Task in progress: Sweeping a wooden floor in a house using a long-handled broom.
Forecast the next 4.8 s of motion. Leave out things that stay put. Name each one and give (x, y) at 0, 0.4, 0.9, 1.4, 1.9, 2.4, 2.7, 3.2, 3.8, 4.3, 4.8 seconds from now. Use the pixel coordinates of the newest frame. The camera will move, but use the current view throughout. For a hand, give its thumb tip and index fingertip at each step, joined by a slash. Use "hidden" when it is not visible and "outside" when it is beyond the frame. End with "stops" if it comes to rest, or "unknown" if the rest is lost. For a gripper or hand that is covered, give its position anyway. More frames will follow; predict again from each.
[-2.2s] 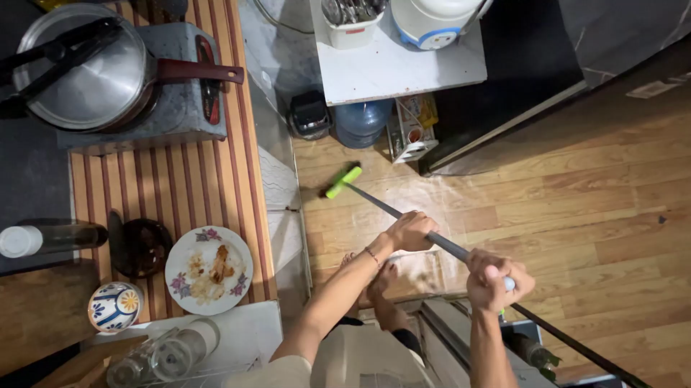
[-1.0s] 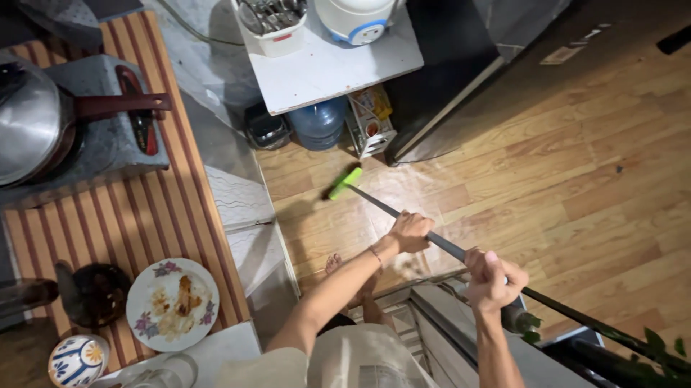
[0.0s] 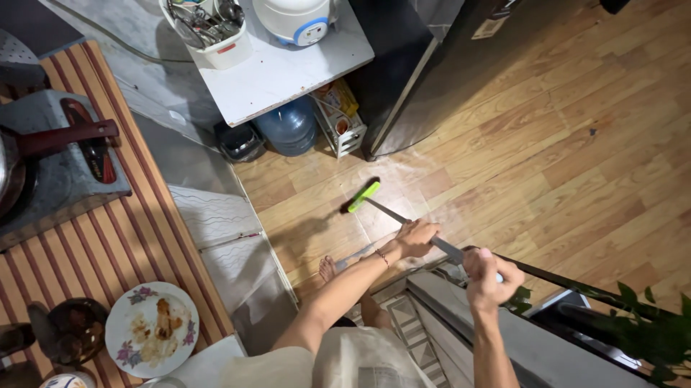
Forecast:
long-handled broom with green head: (397, 218) (378, 198) (414, 220) (324, 225) (358, 223) (398, 218) (330, 253) (426, 217) (375, 185) (455, 173) (507, 189)
left hand: (429, 241)/(433, 241) (401, 225)/(409, 220) (458, 246)/(460, 244) (369, 225)/(370, 218) (394, 221)/(399, 216) (436, 232)/(436, 227) (366, 251)/(365, 247) (456, 229)/(456, 232) (404, 214)/(404, 213) (456, 215)/(459, 209) (487, 243)/(475, 234)
right hand: (485, 249)/(476, 275) (444, 236)/(442, 260) (512, 248)/(508, 274) (429, 200)/(433, 221) (454, 184)/(455, 213) (520, 226)/(519, 254) (428, 215)/(429, 239) (533, 225)/(529, 253) (512, 197)/(496, 224) (495, 187)/(486, 210) (544, 261)/(513, 276)

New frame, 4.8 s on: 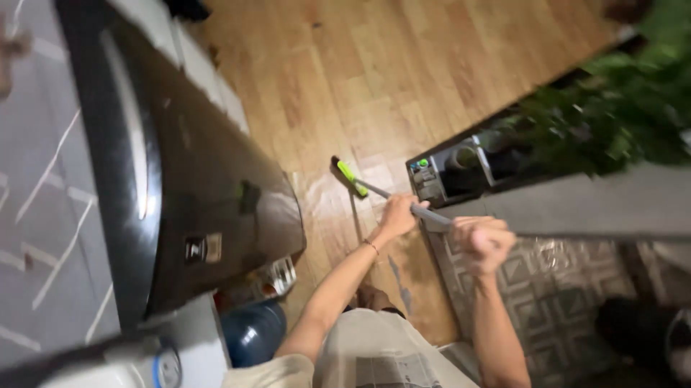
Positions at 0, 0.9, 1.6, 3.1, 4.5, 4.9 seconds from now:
long-handled broom with green head: (382, 193) outside (414, 286) (470, 369) outside (478, 375)
left hand: (427, 203)/(415, 210) outside (407, 329)/(397, 323) outside outside outside
right hand: (478, 234)/(482, 250) outside outside outside outside outside

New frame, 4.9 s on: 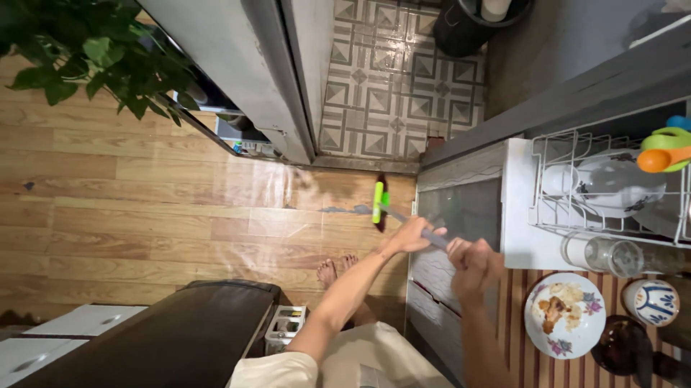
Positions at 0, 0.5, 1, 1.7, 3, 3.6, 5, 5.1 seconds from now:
long-handled broom with green head: (403, 218) (325, 212) (429, 222) (248, 199) (340, 228) (181, 226) (221, 290) (197, 296)
left hand: (445, 232)/(427, 239) (370, 218)/(360, 222) (474, 241)/(465, 242) (303, 223)/(295, 222) (392, 261)/(388, 256) (246, 229)/(240, 233) (207, 240)/(217, 242) (187, 244)/(200, 246)
right hand: (483, 244)/(472, 263) (435, 241)/(423, 256) (511, 259)/(506, 280) (293, 232)/(302, 237) (405, 270)/(397, 290) (248, 241)/(255, 252) (120, 263)/(162, 241) (117, 271)/(161, 247)

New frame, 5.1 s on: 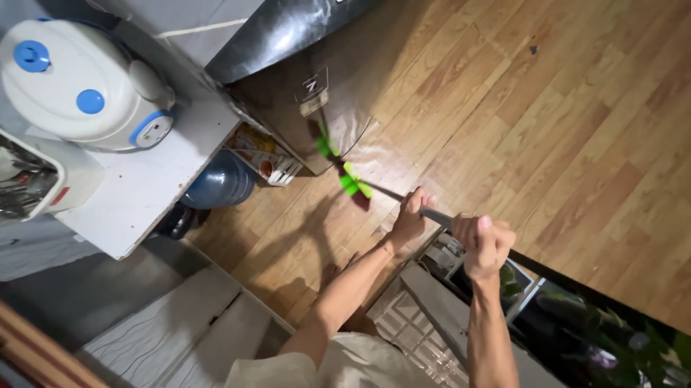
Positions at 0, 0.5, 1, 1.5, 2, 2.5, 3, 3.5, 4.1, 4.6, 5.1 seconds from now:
long-handled broom with green head: (393, 195) (423, 156) (409, 244) (450, 202) (485, 130) (452, 137) (569, 48) (572, 170) (525, 198) (581, 92) (653, 184)
left hand: (434, 198)/(424, 203) (444, 173)/(436, 174) (464, 259)/(461, 256) (482, 218)/(469, 225) (506, 174)/(491, 175) (481, 157)/(468, 170) (550, 98)/(533, 96) (548, 244)/(552, 241) (465, 251)/(477, 255) (530, 140)/(525, 138) (580, 240)/(579, 240)
right hand: (488, 218)/(474, 248) (453, 219)/(451, 234) (616, 273)/(573, 286) (541, 254)/(527, 274) (575, 194)/(555, 221) (593, 123)/(568, 157) (587, 85)/(579, 105) outside (624, 253)/(589, 254) (596, 148)/(574, 146) outside

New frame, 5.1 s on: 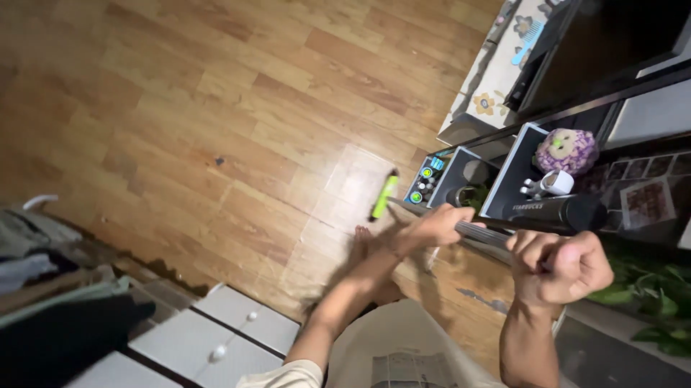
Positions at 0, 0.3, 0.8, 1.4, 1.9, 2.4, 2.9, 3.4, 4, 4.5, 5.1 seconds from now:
long-handled broom with green head: (419, 213) (394, 182) (294, 137) (427, 118) (295, 84) (440, 53) (369, 35) (398, 3) (436, 11) outside outside
left hand: (468, 227)/(465, 223) (438, 202)/(429, 200) (327, 154)/(324, 160) (468, 161)/(458, 161) (325, 113)/(319, 122) (490, 104)/(474, 107) (397, 92)/(404, 80) (427, 65)/(430, 61) (458, 63)/(459, 57) (393, 4)/(396, 2) outside
right hand: (577, 252)/(556, 257) (498, 198)/(485, 219) (366, 166)/(356, 177) (523, 106)/(506, 141) (355, 101)/(347, 111) (611, 51)/(568, 85) (466, 41)/(451, 62) outside/(514, 11) outside outside outside

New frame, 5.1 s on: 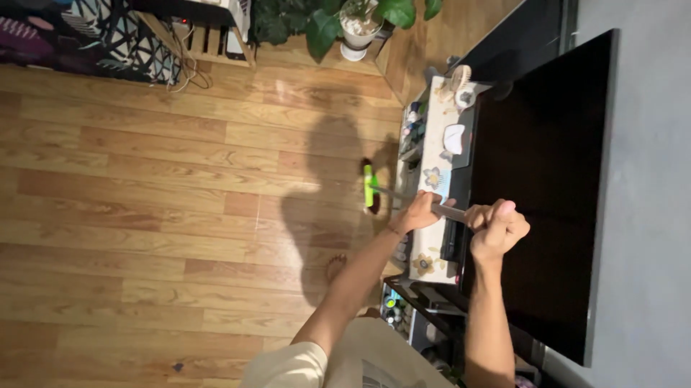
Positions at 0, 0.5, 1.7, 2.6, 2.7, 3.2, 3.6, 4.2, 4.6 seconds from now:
long-handled broom with green head: (403, 196) (296, 202) (317, 166) (399, 59) (373, 69) (312, 95) outside (307, 88) outside
left hand: (453, 201)/(439, 205) (328, 211)/(322, 204) (345, 172)/(342, 175) (435, 77)/(430, 79) (412, 87)/(408, 85) (350, 106)/(347, 98) (477, 7)/(477, 3) (345, 101)/(340, 103) (379, 0)/outside
right hand: (508, 205)/(486, 227) (363, 200)/(356, 223) (403, 142)/(407, 159) outside/(485, 35) (468, 10)/(463, 47) (415, 38)/(407, 64) outside (383, 12)/(390, 38) outside

